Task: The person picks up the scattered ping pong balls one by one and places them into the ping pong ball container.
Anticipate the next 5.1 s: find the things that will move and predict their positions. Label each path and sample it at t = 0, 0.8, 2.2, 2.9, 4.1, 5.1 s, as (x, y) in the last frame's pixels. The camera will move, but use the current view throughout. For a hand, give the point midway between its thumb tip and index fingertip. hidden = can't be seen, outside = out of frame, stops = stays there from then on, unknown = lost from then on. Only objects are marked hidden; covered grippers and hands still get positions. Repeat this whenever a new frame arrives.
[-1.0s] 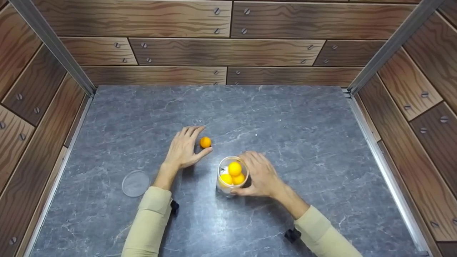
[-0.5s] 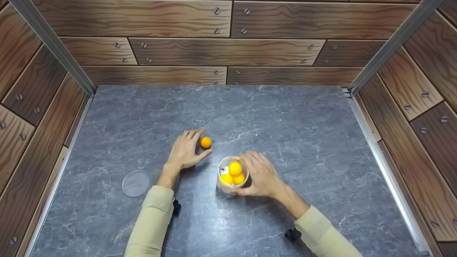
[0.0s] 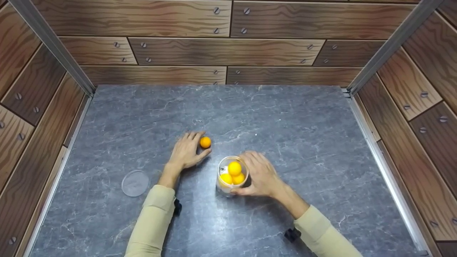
orange ping pong ball: (206, 142) (206, 142) (200, 143) (200, 146) (210, 153) (224, 158)
left hand: (216, 143) (215, 145) (209, 146) (208, 149) (218, 157) (231, 161)

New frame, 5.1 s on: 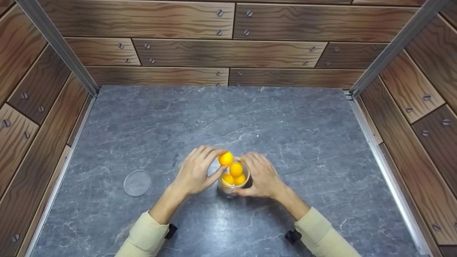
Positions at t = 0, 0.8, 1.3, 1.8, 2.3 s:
orange ping pong ball: (226, 158) (233, 165) (236, 167) (236, 169) (239, 179)
left hand: (233, 162) (240, 168) (243, 170) stops

